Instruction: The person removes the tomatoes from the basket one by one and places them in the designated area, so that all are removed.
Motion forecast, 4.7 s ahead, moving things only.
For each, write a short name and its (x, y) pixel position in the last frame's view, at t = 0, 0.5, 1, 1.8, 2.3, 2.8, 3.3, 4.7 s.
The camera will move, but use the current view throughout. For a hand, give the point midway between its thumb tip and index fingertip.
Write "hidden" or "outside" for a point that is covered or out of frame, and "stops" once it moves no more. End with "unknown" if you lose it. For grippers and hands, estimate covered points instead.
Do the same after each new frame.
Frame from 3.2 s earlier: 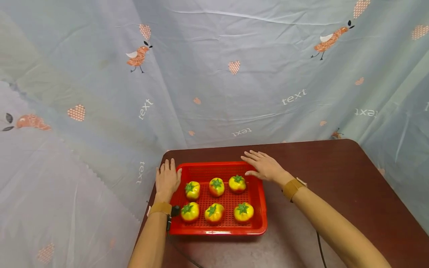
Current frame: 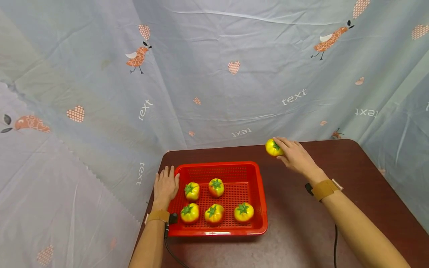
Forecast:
yellow-red tomato: (275, 147) (283, 163) (278, 177) (276, 181) stops
right hand: (266, 148) (274, 164) (268, 176) (267, 180) (265, 176) (247, 163) (229, 182) (204, 188)

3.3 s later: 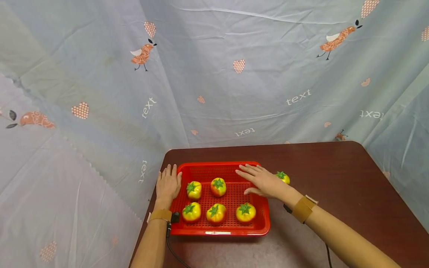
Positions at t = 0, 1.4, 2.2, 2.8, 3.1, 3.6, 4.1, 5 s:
yellow-red tomato: (219, 187) (218, 187) (219, 180) (228, 163) (245, 148) (277, 142) (304, 157) (307, 182)
right hand: (231, 181) (206, 187) (207, 181) (218, 164) (234, 151) (266, 143) (292, 158) (295, 180)

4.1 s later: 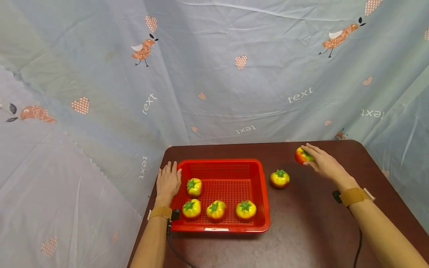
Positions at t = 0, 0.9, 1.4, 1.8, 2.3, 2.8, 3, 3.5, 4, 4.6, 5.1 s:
yellow-red tomato: (304, 155) (307, 179) stops
right hand: (292, 156) (295, 177) (293, 178) (292, 178) (293, 172) (286, 157) (280, 154) (256, 151) (226, 163) (207, 191) (202, 205)

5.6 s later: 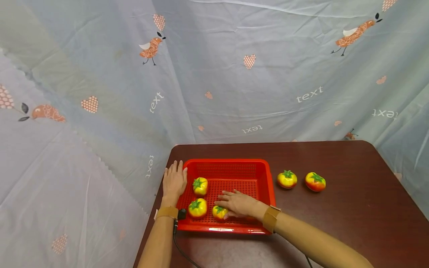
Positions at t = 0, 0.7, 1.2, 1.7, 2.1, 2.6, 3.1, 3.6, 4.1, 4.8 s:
yellow-red tomato: (221, 212) (221, 213) (224, 196) (253, 159) (291, 142) (336, 146) (348, 164) (346, 180) (342, 182) (342, 183)
right hand: (210, 209) (210, 209) (214, 193) (243, 159) (281, 141) (326, 144) (337, 161) (334, 176) (331, 179) (331, 181)

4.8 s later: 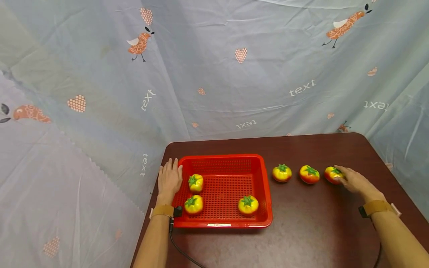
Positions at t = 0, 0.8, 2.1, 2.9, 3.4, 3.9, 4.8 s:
yellow-red tomato: (248, 205) (248, 205) (248, 205) (248, 205) (248, 205) (246, 208) (245, 186)
right hand: (324, 173) (316, 157) (249, 156) (228, 201) (230, 211) (232, 209) (234, 188)

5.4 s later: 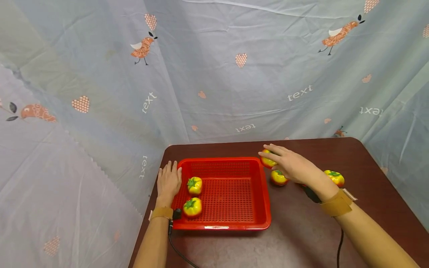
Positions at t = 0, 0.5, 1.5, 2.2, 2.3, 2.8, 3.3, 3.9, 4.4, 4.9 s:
yellow-red tomato: (270, 159) (289, 168) (288, 206) (286, 208) stops
right hand: (257, 162) (275, 171) (274, 206) (272, 208) (271, 208) (268, 206) (265, 192) (245, 166) (213, 167) (192, 189)

